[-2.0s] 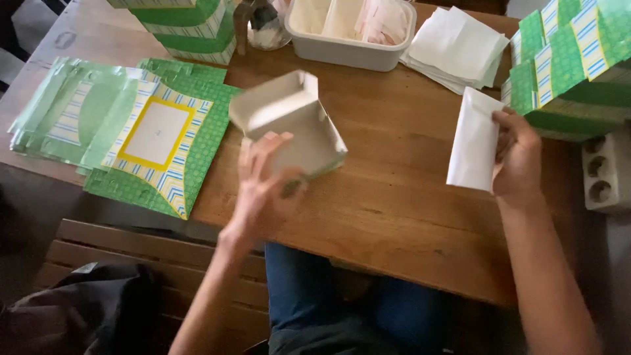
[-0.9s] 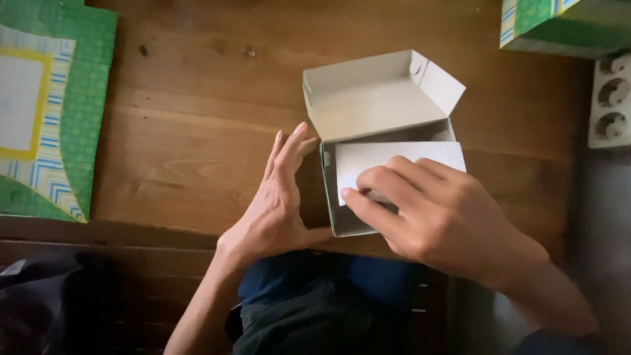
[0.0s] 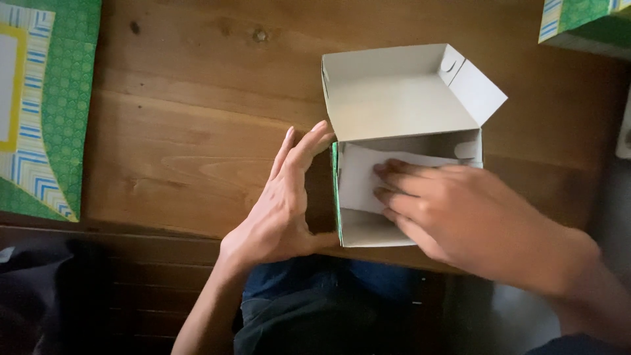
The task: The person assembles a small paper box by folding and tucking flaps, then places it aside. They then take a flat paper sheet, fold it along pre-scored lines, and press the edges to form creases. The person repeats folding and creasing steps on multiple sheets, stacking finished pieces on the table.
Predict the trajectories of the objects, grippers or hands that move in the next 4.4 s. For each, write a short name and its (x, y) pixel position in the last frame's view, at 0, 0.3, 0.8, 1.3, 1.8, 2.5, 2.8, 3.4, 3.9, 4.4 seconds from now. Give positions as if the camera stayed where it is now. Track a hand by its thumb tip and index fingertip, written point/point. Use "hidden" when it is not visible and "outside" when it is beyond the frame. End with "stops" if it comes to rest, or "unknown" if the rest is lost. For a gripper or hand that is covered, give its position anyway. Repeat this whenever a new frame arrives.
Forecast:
small green patterned paper box: (406, 148) (408, 150) (422, 159) (415, 103) (456, 107) (463, 150) (423, 162) (409, 163) (442, 144) (452, 170)
folded white paper: (389, 180) (382, 181) (378, 126) (378, 126) (378, 126) (378, 126) hidden hidden hidden hidden
left hand: (349, 228)/(316, 131) (350, 230)/(318, 131) (339, 228)/(332, 112) (309, 184)/outside (399, 203)/(290, 119) (401, 218)/(329, 146) (400, 222)/(339, 131) (385, 219)/(336, 132) (374, 206)/(313, 158) (401, 223)/(403, 164)
right hand: (395, 221)/(406, 216) (386, 215)/(369, 193) (563, 81)/(548, 48) (541, 103)/(509, 83) (556, 128)/outside (502, 180)/(550, 127) (452, 208)/(476, 169) (436, 217)/(450, 192) (511, 171)/(467, 160) (459, 169)/(462, 112)

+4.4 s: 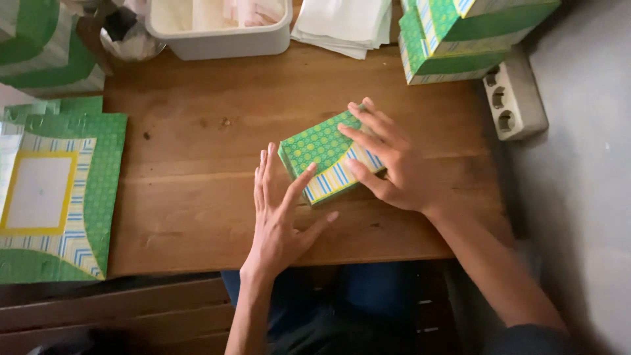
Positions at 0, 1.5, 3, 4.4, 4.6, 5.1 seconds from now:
small green patterned paper box: (330, 156) (461, 101) stops
flat green and white box blank: (39, 194) (39, 194) outside (174, 174) (140, 180) (196, 143)
left hand: (336, 214)/(315, 167) (426, 142)/(448, 101) (22, 227)/(20, 205) (24, 250)/(62, 214) (12, 248)/(39, 215) (38, 222)/(51, 209)
right hand: (351, 162)/(340, 127) (496, 108)/(505, 90) (269, 175)/(254, 177) (303, 151)/(279, 117) (292, 160)/(267, 129) (323, 97)/(326, 89)

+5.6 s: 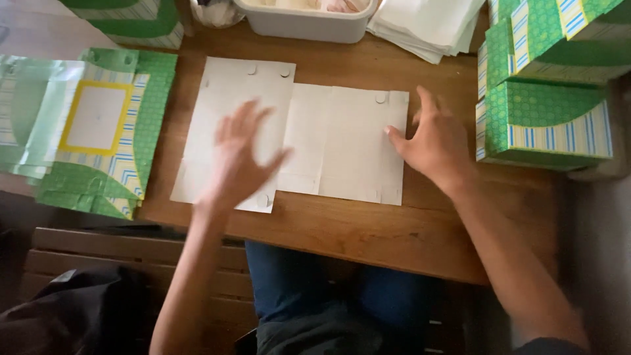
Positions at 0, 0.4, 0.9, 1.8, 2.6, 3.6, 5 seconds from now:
flat green and white box blank: (291, 136) (294, 137) (304, 135) stops
left hand: (290, 152)/(272, 109) (363, 180)/(355, 110) (302, 151)/(289, 93) (251, 132)/(214, 94) (364, 144)/(376, 114) (389, 150)/(394, 117) (392, 161)/(396, 105)
right hand: (391, 129)/(420, 90) (384, 124)/(403, 97) (362, 140)/(369, 103) (352, 157)/(353, 125) (411, 122)/(428, 97) (421, 105)/(425, 99) (402, 113)/(402, 86)

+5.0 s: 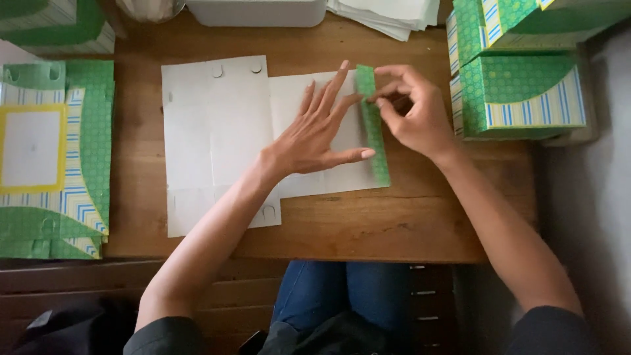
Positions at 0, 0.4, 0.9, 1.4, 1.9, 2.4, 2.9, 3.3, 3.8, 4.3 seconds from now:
left hand: (373, 156)/(369, 94) (375, 167)/(360, 102) (366, 179)/(360, 109) (362, 181)/(361, 109) (365, 180)/(362, 110) (364, 181)/(361, 103) (365, 176)/(362, 95) (365, 180)/(362, 99) (365, 181)/(362, 99) (363, 174)/(360, 94)
right hand: (377, 102)/(373, 73) (378, 102)/(372, 74) (372, 168)/(373, 132) (367, 235)/(370, 193) (366, 196)/(369, 159) (364, 141)/(365, 112) (374, 131)/(382, 94) (378, 181)/(399, 145) (370, 127)/(397, 93) (369, 87)/(406, 55)

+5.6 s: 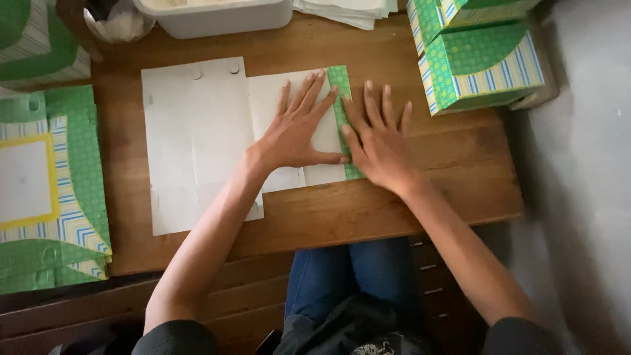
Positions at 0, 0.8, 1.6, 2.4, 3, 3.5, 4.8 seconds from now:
flat green and white box blank: (252, 136) (252, 136) (256, 133) (307, 127) (385, 121) (399, 117) (270, 133)
left hand: (350, 164)/(337, 91) (350, 163)/(338, 90) (351, 157)/(320, 62) (202, 77)/(230, 57) (278, 141)/(303, 101) (362, 272)/(336, 172) (257, 123)/(248, 60)
right hand: (342, 127)/(342, 97) (359, 187)/(356, 150) (360, 108)/(341, 111) (414, 46)/(423, 48) (438, 36)/(451, 29) (440, 36)/(447, 29) (366, 110)/(375, 93)

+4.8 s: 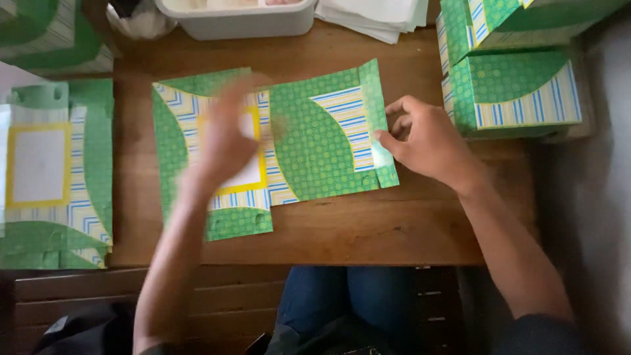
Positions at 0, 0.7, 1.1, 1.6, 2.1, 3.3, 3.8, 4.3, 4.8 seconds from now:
left hand: (263, 135)/(258, 72) (360, 160)/(354, 106) (363, 176)/(353, 117) (363, 182)/(353, 116) (359, 180)/(354, 114) (361, 181)/(354, 117) (360, 179)/(352, 116) (362, 183)/(353, 119) (363, 184)/(354, 119)
right hand: (377, 134)/(390, 116) (360, 140)/(359, 121) (363, 208)/(362, 171) (366, 185)/(362, 151) (359, 120)/(358, 84) (363, 162)/(360, 129) (353, 126)/(358, 88) (365, 196)/(361, 162) (364, 182)/(360, 147)

